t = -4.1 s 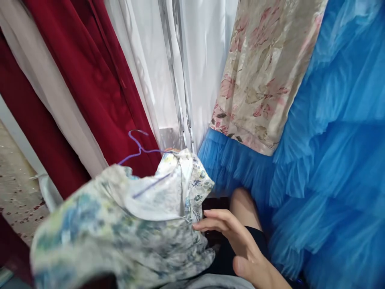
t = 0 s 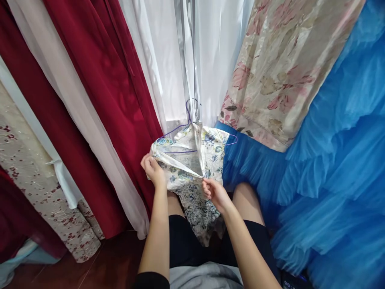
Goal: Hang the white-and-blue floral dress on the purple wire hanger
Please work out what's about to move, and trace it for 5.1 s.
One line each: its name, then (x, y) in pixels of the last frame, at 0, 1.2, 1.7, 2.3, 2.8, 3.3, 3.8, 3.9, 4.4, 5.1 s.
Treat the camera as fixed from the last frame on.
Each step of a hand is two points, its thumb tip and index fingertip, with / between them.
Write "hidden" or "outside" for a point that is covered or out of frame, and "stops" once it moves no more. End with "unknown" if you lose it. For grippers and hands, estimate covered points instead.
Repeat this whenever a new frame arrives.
white-and-blue floral dress: (194, 177) (199, 173) (206, 164) (222, 180) (222, 210) (213, 217) (194, 198) (185, 194) (174, 176) (196, 184)
left hand: (151, 157)/(155, 157) (179, 163)/(182, 165) (190, 159)/(195, 157) (217, 176)/(211, 168) (218, 195)/(221, 192) (210, 196)/(205, 200) (160, 181)/(158, 180) (148, 163)/(147, 164) (148, 130)/(155, 131) (164, 134)/(163, 130)
right hand: (203, 177)/(204, 186) (213, 174)/(210, 179) (225, 156)/(221, 156) (234, 175)/(233, 176) (241, 177)/(240, 185) (216, 198)/(218, 202) (216, 162)/(210, 157) (208, 153)/(204, 142) (199, 159)/(196, 160) (225, 144)/(230, 130)

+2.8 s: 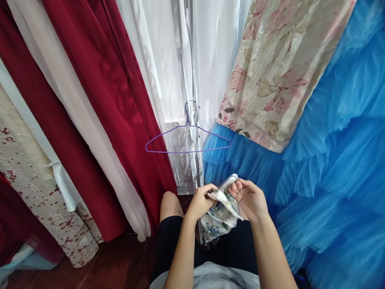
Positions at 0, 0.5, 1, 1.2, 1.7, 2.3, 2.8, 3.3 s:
white-and-blue floral dress: (220, 211) (211, 219) (192, 199) (184, 196) (172, 178) (194, 186) (201, 182) (198, 183)
left hand: (216, 197)/(219, 194) (209, 197)/(204, 201) (159, 183)/(157, 183) (146, 165)/(145, 166) (146, 133)/(154, 134) (163, 137)/(161, 133) (157, 141)/(160, 139) (153, 152)/(155, 151)
right hand: (238, 178)/(238, 186) (214, 199)/(216, 203) (214, 164)/(208, 159) (206, 155)/(202, 144) (197, 160)/(195, 162) (223, 146)/(227, 132) (227, 140)/(226, 144) (235, 140)/(228, 144)

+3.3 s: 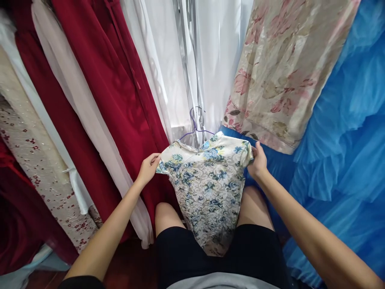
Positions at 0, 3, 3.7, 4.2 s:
purple wire hanger: (197, 133) (204, 138) stops
left hand: (161, 156)/(163, 154) (182, 186)/(194, 180) (197, 201)/(195, 196) unknown
right hand: (242, 142)/(235, 146) (214, 191)/(214, 201) (212, 188)/(213, 194) (216, 187)/(220, 196)

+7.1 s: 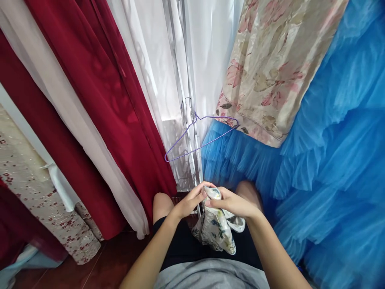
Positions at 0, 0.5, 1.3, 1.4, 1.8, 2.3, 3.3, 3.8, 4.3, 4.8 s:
white-and-blue floral dress: (218, 223) (207, 197) (195, 181) (198, 180) (205, 179) (201, 177) hidden hidden (192, 181) (190, 177)
purple wire hanger: (199, 133) (199, 133) (200, 134) (199, 134) (195, 132) (195, 128) hidden hidden (185, 134) (185, 134)
left hand: (207, 194)/(216, 189) (176, 197)/(170, 200) (170, 140)/(174, 135) (169, 141)/(174, 137) (163, 137)/(163, 132) (163, 139)/(167, 138) unknown
right hand: (206, 204)/(209, 206) (219, 160)/(222, 162) (213, 156)/(211, 148) (227, 150)/(233, 129) (238, 136)/(237, 143) (239, 130)/(229, 141) (237, 219)/(215, 205) (223, 220)/(211, 220) (207, 185)/(208, 189) (202, 178)/(201, 184)

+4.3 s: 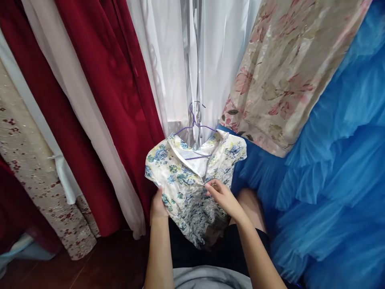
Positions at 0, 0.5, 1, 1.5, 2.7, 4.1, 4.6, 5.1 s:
white-and-blue floral dress: (194, 183) (192, 179) (192, 178) (200, 174) (191, 170) (202, 218) (204, 207) (184, 183)
left hand: (170, 181)/(173, 177) (178, 182)/(171, 174) (175, 182)/(168, 174) (205, 190)/(203, 190) (148, 132)/(153, 136) (199, 180)/(200, 179) (173, 203)/(164, 206) (156, 155)/(156, 156)
right hand: (209, 188)/(209, 193) (203, 181)/(202, 187) (203, 183)/(205, 190) (201, 184)/(205, 190) (197, 162)/(202, 167) (202, 193)/(192, 198) (220, 175)/(224, 178) (207, 153)/(204, 152)

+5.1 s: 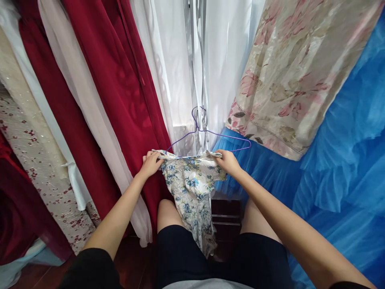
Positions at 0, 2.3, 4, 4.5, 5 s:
white-and-blue floral dress: (192, 189) (207, 191) hidden hidden (208, 181)
left hand: (164, 159)/(163, 161) (164, 150)/(165, 154) unknown
right hand: (215, 157)/(212, 157) (252, 147)/(245, 154) (252, 248)/(232, 236) (251, 236)/(232, 231) (234, 209)/(230, 217)

